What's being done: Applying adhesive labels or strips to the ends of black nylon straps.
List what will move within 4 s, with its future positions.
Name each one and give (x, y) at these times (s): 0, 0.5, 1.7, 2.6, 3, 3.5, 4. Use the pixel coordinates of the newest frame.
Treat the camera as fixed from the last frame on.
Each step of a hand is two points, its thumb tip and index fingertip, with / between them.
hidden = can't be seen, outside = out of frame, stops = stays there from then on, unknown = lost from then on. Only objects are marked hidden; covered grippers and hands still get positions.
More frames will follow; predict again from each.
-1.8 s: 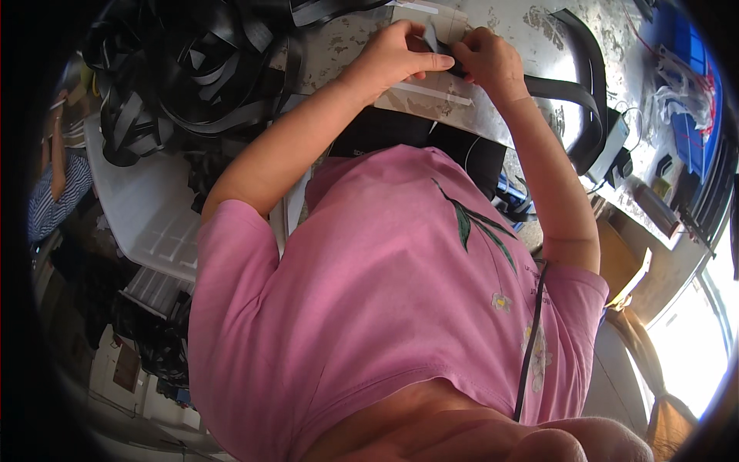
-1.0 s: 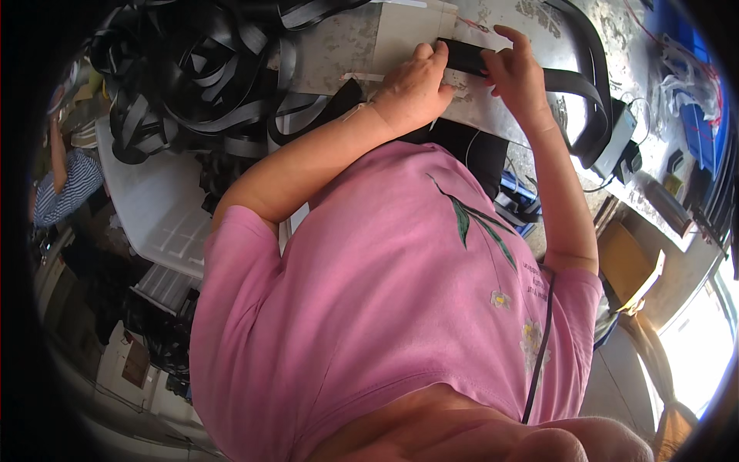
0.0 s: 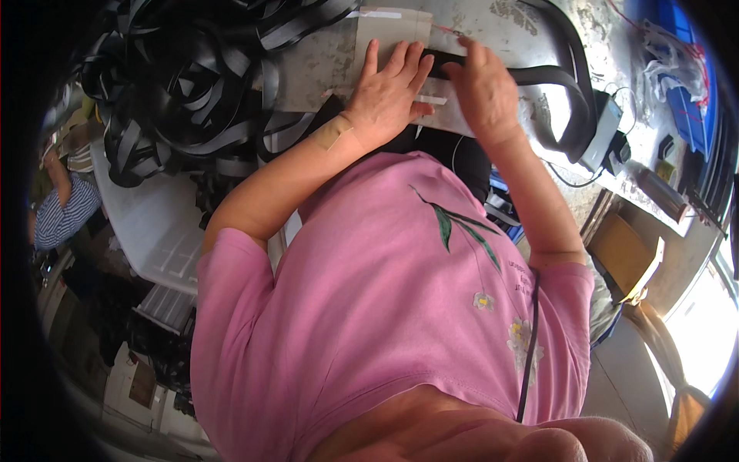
black nylon strap: (578, 133) (554, 112) (524, 139) (540, 126) (542, 129) (543, 130) (522, 133)
left hand: (427, 106)/(430, 58) (436, 91)/(432, 57) (414, 94)/(403, 43) (415, 95)/(403, 44) (392, 54)/(384, 26) (437, 62)/(424, 58) (433, 80)/(424, 43)
right hand: (446, 69)/(460, 42) (538, 45)/(556, 22) (451, 50)/(450, 31) (433, 35)/(439, 30) (433, 35)/(438, 32) (432, 34)/(436, 31) (469, 41)/(476, 25)

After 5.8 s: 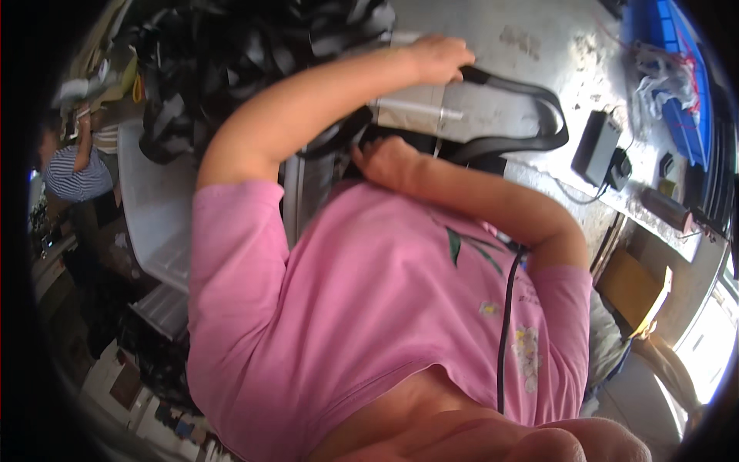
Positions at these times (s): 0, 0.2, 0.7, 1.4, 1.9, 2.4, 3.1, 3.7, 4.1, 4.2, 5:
black nylon strap: (554, 133) (575, 89) outside outside stops
black nylon strap: hidden hidden hidden (331, 142) (422, 79) (525, 47) (583, 62) (584, 57) (555, 103) (557, 104) (564, 113)
tangled pile of black straps: (242, 58) (242, 58) (242, 58) (242, 58) (229, 76) (223, 66) (245, 69) (232, 73) (225, 89) stops
left hand: (458, 77)/(463, 63) (448, 7)/(446, 1) outside (342, 22)/(342, 15) (325, 64)/(325, 23) outside outside outside (424, 110)/(415, 79) (436, 122)/(428, 86) (438, 126)/(428, 84)
right hand: (373, 168)/(363, 153) (442, 146)/(426, 137) (609, 36)/(607, 33) (338, 99)/(320, 87) (473, 120)/(468, 106) (622, 107)/(609, 93) (689, 150)/(679, 130) (578, 49)/(588, 43) (508, 103)/(503, 93) (513, 102)/(509, 92) (516, 131)/(512, 119)

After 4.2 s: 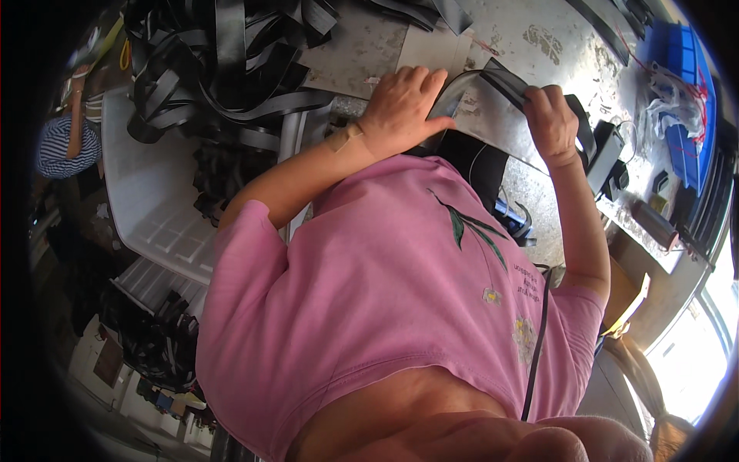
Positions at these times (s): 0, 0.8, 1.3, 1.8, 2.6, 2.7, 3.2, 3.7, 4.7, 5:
black nylon strap: (575, 115) (576, 123) (583, 119) (581, 118) (583, 119) (583, 120) stops
left hand: (449, 112)/(448, 75) (448, 115)/(443, 70) (457, 114)/(451, 69) (457, 117)/(454, 71) (439, 75)/(432, 52) (447, 78)/(437, 62) (458, 106)/(461, 68) (458, 110)/(454, 73) (451, 111)/(462, 72) (479, 139)/(499, 117)
right hand: (528, 103)/(527, 93) (524, 130)/(522, 118) (522, 109)/(525, 98) (466, 69)/(472, 68) (463, 66)/(470, 69) (463, 67)/(470, 69) (470, 67)/(472, 63) (486, 90)/(507, 74) (467, 119)/(478, 81) (515, 88)/(511, 68)

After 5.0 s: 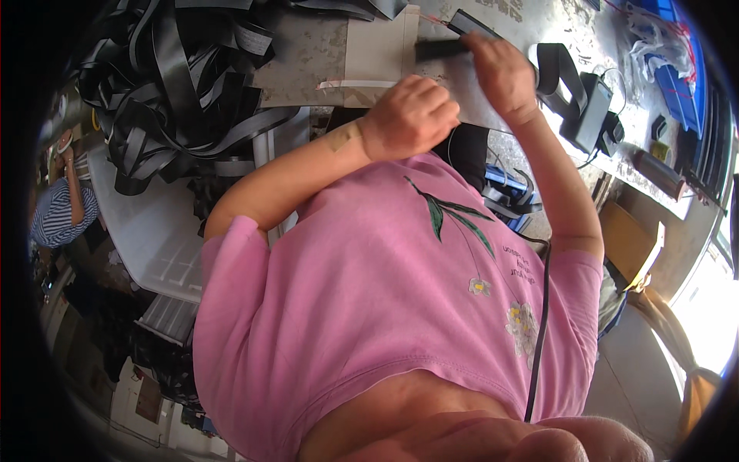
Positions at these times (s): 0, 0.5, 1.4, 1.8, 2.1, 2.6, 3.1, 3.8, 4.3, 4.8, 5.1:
black nylon strap: (562, 81) (568, 70) (548, 51) (548, 49) (552, 51) (552, 52) (556, 53) (560, 58) (559, 53) (557, 41) (573, 54)
left hand: (448, 118)/(462, 91) (475, 67)/(478, 57) (406, 99)/(395, 57) (409, 98)/(395, 56) (410, 100)/(396, 58) (382, 65)/(370, 39) (426, 76)/(414, 47) (421, 88)/(412, 52) (423, 99)/(417, 54) (423, 88)/(420, 49) (430, 73)/(432, 51)
right hand: (477, 56)/(467, 35) (493, 67)/(493, 43) (433, 72)/(416, 42) (426, 59)/(416, 32) (420, 42)/(425, 42) (418, 44)/(422, 44) (419, 41)/(423, 38) (447, 62)/(469, 35) (437, 67)/(448, 43) (439, 79)/(436, 32) outside

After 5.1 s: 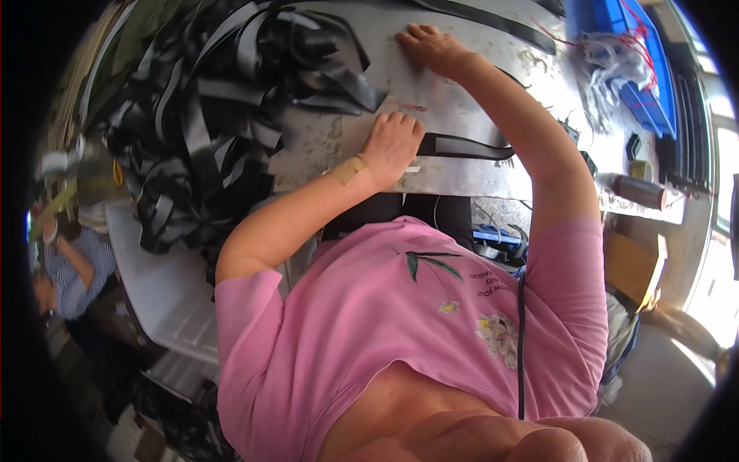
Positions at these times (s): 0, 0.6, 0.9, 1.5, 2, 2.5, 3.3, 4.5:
black nylon strap: (531, 110) outside outside outside hidden hidden hidden hidden
black nylon strap: hidden hidden hidden hidden hidden (439, 28) (503, 118) (498, 136)
tangled pile of black straps: (219, 115) (219, 115) (219, 115) (219, 115) (237, 112) (231, 135) (200, 188) (200, 188)
left hand: (412, 154)/(412, 135) outside outside outside unknown
right hand: (422, 51)/(405, 36) (555, 39)/(558, 48) (533, 40)/(544, 46) (480, 4)/outside outside (603, 29)/(599, 19) (510, 56)/(506, 64) (479, 151)/(493, 126)

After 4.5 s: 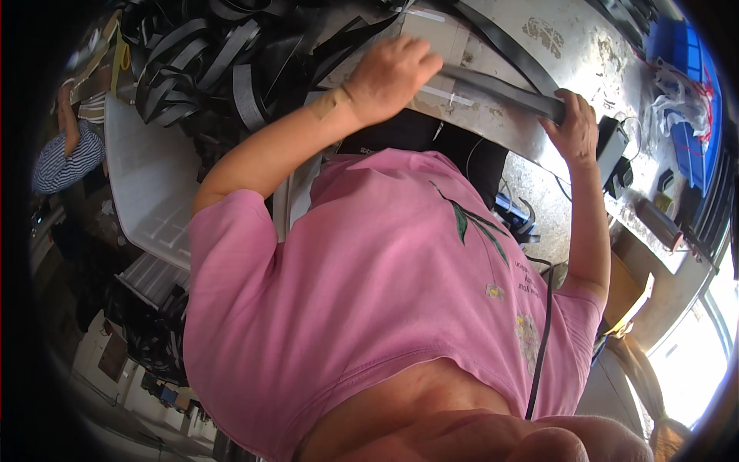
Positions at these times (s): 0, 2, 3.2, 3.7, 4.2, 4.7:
black nylon strap: (566, 106) (584, 130) (588, 134) (579, 126) (590, 136) (601, 147)
left hand: (424, 80)/(427, 72) (459, 90)/(450, 70) (457, 109)/(458, 65) (435, 84)/(449, 63) (453, 2)/outside (442, 67)/(444, 49)
right hand: (536, 113)/(557, 95) (460, 59)/(467, 60) (488, 79)/(510, 63) (440, 103)/(458, 60) (492, 86)/(507, 56) (498, 78)/(500, 74)

